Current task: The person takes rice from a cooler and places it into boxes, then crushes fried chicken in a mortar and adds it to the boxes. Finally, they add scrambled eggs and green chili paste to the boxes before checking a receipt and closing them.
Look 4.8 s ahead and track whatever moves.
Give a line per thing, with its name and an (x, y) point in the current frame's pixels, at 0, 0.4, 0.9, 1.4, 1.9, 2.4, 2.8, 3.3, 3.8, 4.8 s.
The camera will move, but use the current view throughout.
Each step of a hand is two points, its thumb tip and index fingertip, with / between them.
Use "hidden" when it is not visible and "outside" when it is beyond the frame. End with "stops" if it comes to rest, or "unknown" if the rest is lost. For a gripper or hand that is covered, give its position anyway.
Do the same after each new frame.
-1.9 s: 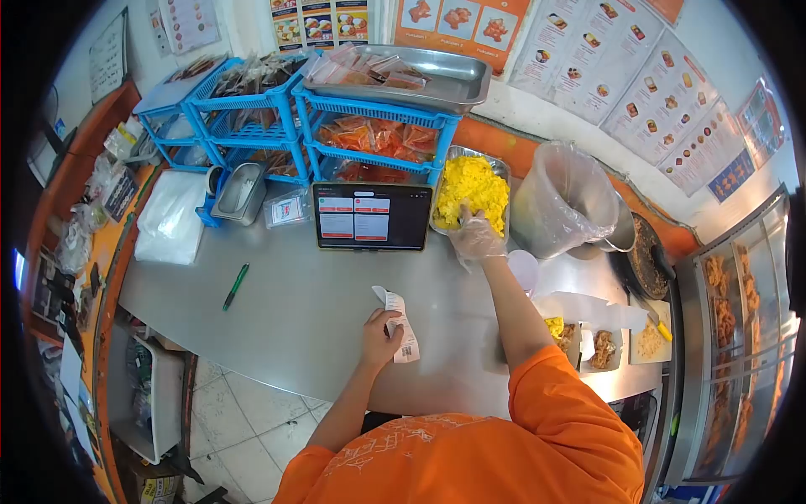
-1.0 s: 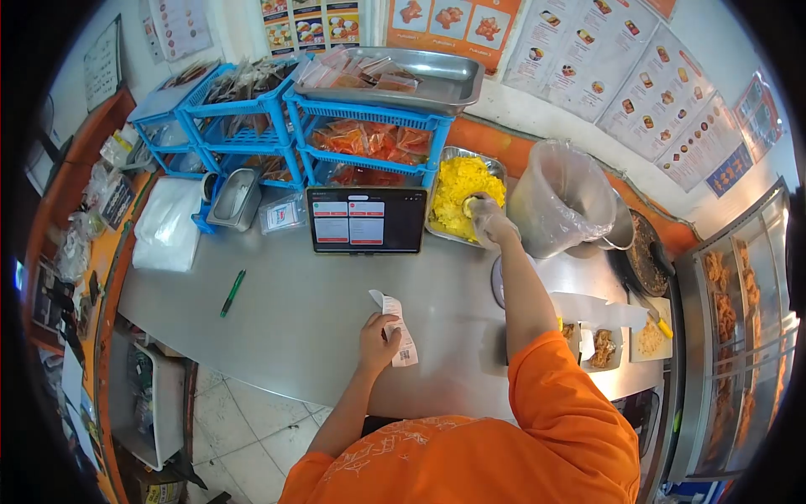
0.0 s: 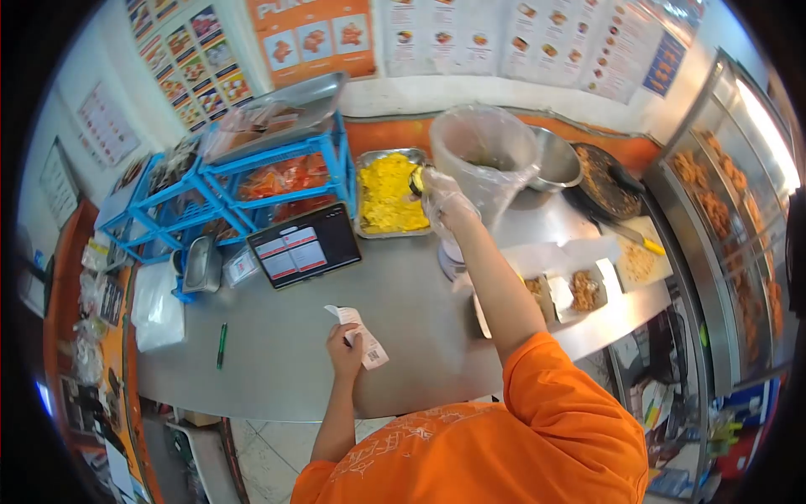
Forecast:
white paper receipt: (359, 338) (360, 336) (383, 326) (370, 325) (380, 317) (515, 281) (524, 279) (532, 277) (521, 280) (496, 285)
short black scoop: (418, 181) (636, 252) (616, 284) (401, 205) (386, 221) stops
plastic-lined bucket of green chili paste: (482, 161) (482, 161) (482, 161) (482, 161) (479, 162) (516, 179) (543, 184) (543, 184) (543, 184) (519, 181)
left hand: (358, 336)/(356, 328) (355, 335)/(354, 326) (374, 326)/(372, 308) (376, 342)/(352, 306) (394, 336)/(365, 296) (532, 294)/(502, 251) (585, 253)/(570, 250) (588, 256)/(582, 251) (577, 286)/(575, 273) (519, 299)/(488, 259)
right hand: (426, 168)/(418, 174) (626, 250)/(633, 246) (602, 279)/(612, 275) (408, 221)/(411, 199) (486, 146)/(489, 145) (538, 198)/(529, 187) (552, 180)/(547, 149) (604, 157)/(560, 145) (606, 155)/(560, 146) (523, 190)/(520, 187)

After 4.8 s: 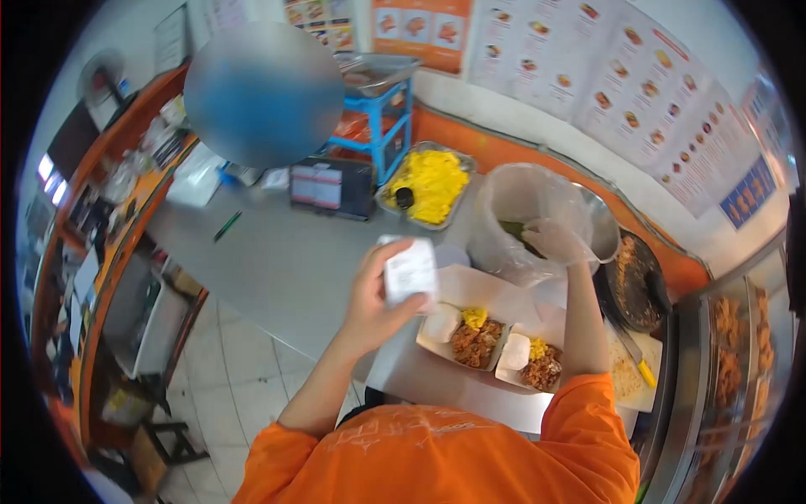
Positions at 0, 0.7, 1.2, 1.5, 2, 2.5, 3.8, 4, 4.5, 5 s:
white paper receipt: (409, 271) (496, 184) (514, 188) (518, 192) (508, 193) (507, 194) (474, 187) (467, 187) (471, 188) (505, 197)
plastic-lined bucket of green chili paste: (531, 223) (548, 232) (560, 249) (562, 255) (558, 255) (558, 257) (535, 229) (530, 227) (531, 226) (555, 251)
long black ladle: hidden hidden hidden hidden (542, 230) (540, 254) (565, 270) (500, 320) (451, 355) (552, 247)
left hand: (426, 299)/(414, 244) (505, 204)/(494, 196) (515, 219)/(510, 206) (517, 224)/(514, 210) (511, 226)/(507, 213) (510, 229)/(507, 215) (493, 207)/(478, 198) (486, 203)/(472, 196) (487, 207)/(473, 200) (508, 229)/(501, 217)
right hand: (530, 232)/(532, 230) (561, 226)/(558, 224) (537, 260)/(538, 259) (540, 269)/(538, 265) (542, 252)/(546, 253) (534, 281)/(528, 272) (567, 264)/(557, 272) (496, 316)/(491, 318) (449, 367)/(448, 344) (547, 250)/(553, 256)

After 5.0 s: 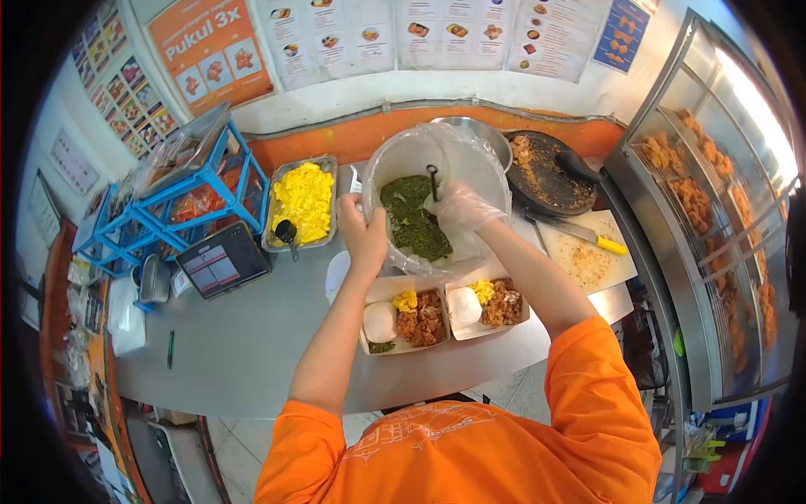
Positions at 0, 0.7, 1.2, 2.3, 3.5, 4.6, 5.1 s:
white paper receipt: (354, 181) (365, 181) (351, 184) (288, 250) (270, 363) (166, 414) (84, 419)
plastic-lined bucket of green chili paste: (435, 199) (441, 205) (430, 194) (405, 191) (368, 151) stops
long black ladle: (435, 195) (431, 209) (445, 174) (471, 361) hidden hidden hidden
red cardboard meal box: (404, 319) (404, 319) (404, 319) (404, 319) (404, 319) (326, 345) (234, 341)
red cardboard meal box: (485, 306) (485, 306) (485, 306) (485, 306) (485, 306) (400, 334) (280, 336)
left hand: (375, 208)/(362, 202) (380, 214)/(367, 205) (371, 207)/(356, 202) (286, 240)/(269, 238) (304, 350)/(279, 320) (238, 390)/(217, 355) (149, 408)/(125, 382)
right hand: (430, 201)/(440, 202) (429, 237)/(430, 230) (422, 186)/(425, 199) (474, 361)/(465, 343) (395, 176)/(397, 156) (347, 336)/(353, 328) (245, 334)/(249, 323)

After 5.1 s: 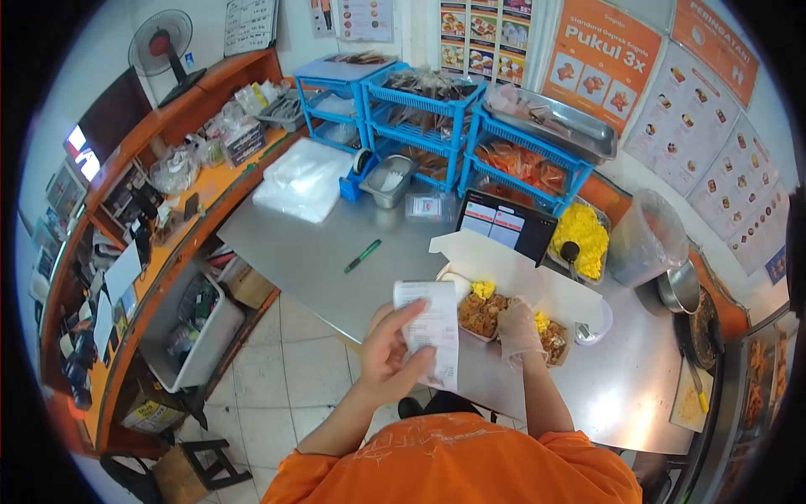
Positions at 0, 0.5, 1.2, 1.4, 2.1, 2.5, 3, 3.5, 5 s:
white paper receipt: (429, 334) (390, 276) (335, 178) (335, 178) (335, 178) (335, 178) (386, 250) (390, 264) (408, 296)
red cardboard meal box: (475, 306) (452, 289) stops
red cardboard meal box: (542, 335) (526, 319) stops
left hand: (426, 338)/(419, 287) (384, 311)/(388, 281) (390, 303)/(390, 242) (375, 273)/(371, 239) (374, 250)/(368, 236) (416, 186)/(419, 182) (430, 125)/(429, 123) (429, 120)/(430, 123) (452, 294)/(464, 292)
right hand: (507, 312)/(511, 305) (491, 292)/(495, 289) (424, 229)/(435, 231) (402, 227)/(415, 227) (389, 229)/(373, 226) (379, 270)/(374, 267) (413, 329)/(414, 326) (413, 328)/(414, 327) (495, 298)/(491, 297)

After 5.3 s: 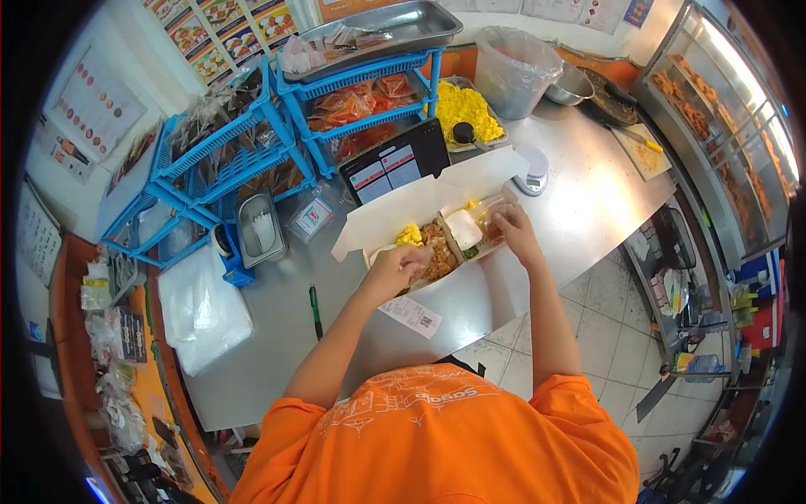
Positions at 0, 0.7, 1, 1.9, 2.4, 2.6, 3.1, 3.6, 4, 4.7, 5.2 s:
white paper receipt: (409, 314) (409, 314) (409, 314) (402, 311) (380, 314) (359, 321) (351, 327) stops
green pen: (315, 312) (315, 312) (316, 324) (472, 302) (423, 331) (406, 330) (384, 315) (380, 321) (387, 316) (387, 323) (382, 330)
clear sauce packet: (492, 222) (481, 246) stops

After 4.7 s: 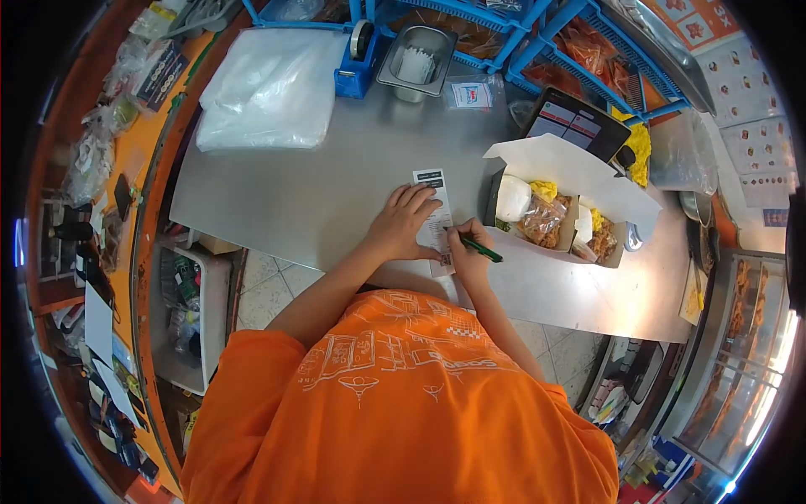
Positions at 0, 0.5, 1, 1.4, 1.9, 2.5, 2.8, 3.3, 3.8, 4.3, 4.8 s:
white paper receipt: (436, 223) (435, 224) (435, 223) (435, 222) (428, 220) (381, 163) stops
red cardboard meal box: (531, 212) (531, 212) (531, 212) (531, 212) (531, 212) (476, 262) (470, 261) (469, 261) (463, 264) stops
green pen: (475, 246) (467, 249) (465, 255) (461, 257) (385, 162) stops
left hand: (437, 255)/(439, 204) (435, 255)/(438, 205) (435, 252)/(439, 203) (434, 255)/(438, 205) (438, 260)/(446, 208) (472, 195)/(479, 157) (474, 186)/(482, 182) (439, 244)/(432, 227) (436, 237)/(422, 241) (429, 262)/(413, 217) (430, 236)/(407, 209)
right hand: (452, 228)/(458, 236) (442, 233)/(449, 239) (444, 237)/(452, 242) (443, 242)/(449, 245) (462, 221)/(472, 209) (552, 245)/(566, 228) (557, 243)/(556, 232) (505, 290)/(516, 265) (504, 281)/(514, 276) (490, 310)/(508, 276) (489, 309)/(504, 278)

